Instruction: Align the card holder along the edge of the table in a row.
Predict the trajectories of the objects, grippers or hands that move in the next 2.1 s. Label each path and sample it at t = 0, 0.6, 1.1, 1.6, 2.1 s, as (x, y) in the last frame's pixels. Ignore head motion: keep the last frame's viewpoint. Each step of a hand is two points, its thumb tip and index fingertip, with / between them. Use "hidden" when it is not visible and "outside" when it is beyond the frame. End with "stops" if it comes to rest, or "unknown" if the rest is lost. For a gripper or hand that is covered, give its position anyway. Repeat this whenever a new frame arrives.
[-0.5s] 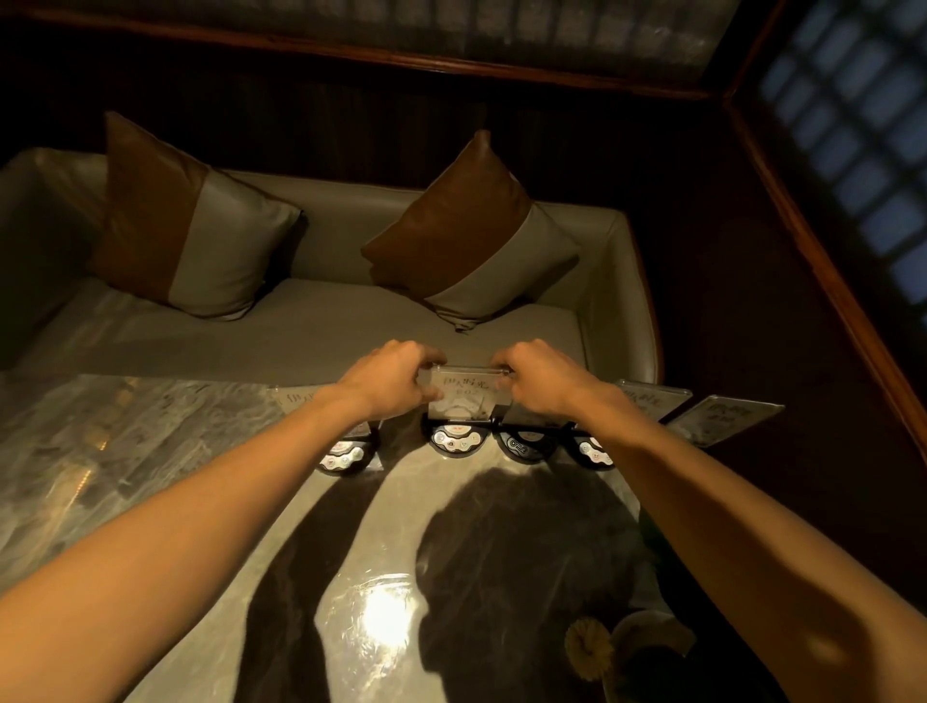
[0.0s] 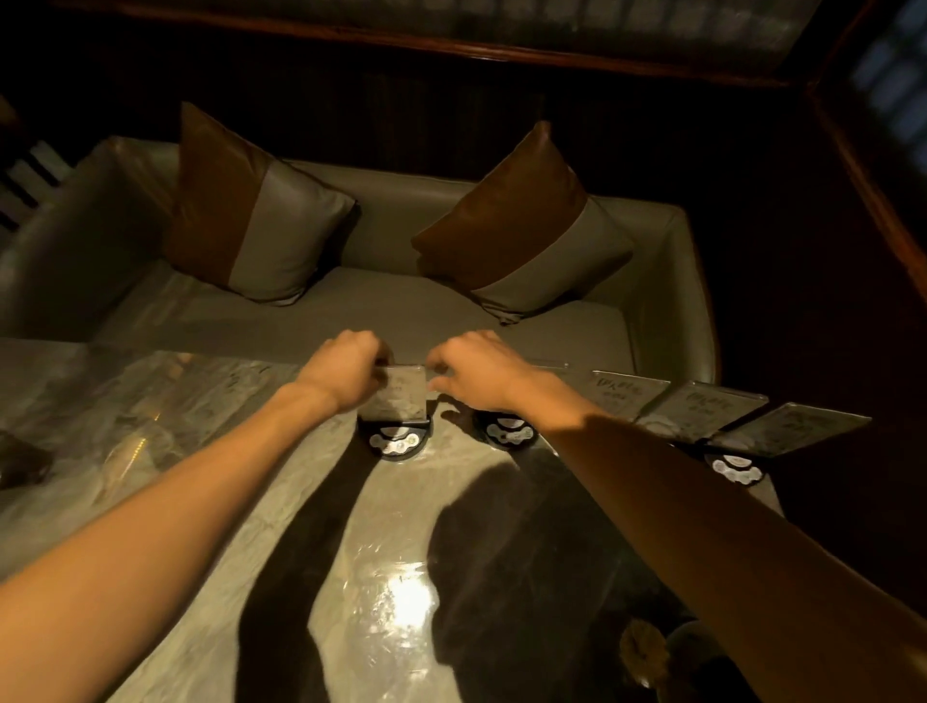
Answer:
clear acrylic card holder with round black base: (394, 410) (424, 395) (436, 394) stops
left hand: (381, 378)/(387, 369) (419, 366)/(429, 354) (437, 366)/(447, 357) (439, 366)/(448, 357) (439, 379)/(446, 343)
right hand: (430, 378)/(430, 372) (447, 354)/(446, 360) (467, 358)/(469, 365) (472, 358)/(473, 366) (474, 376)/(471, 344)

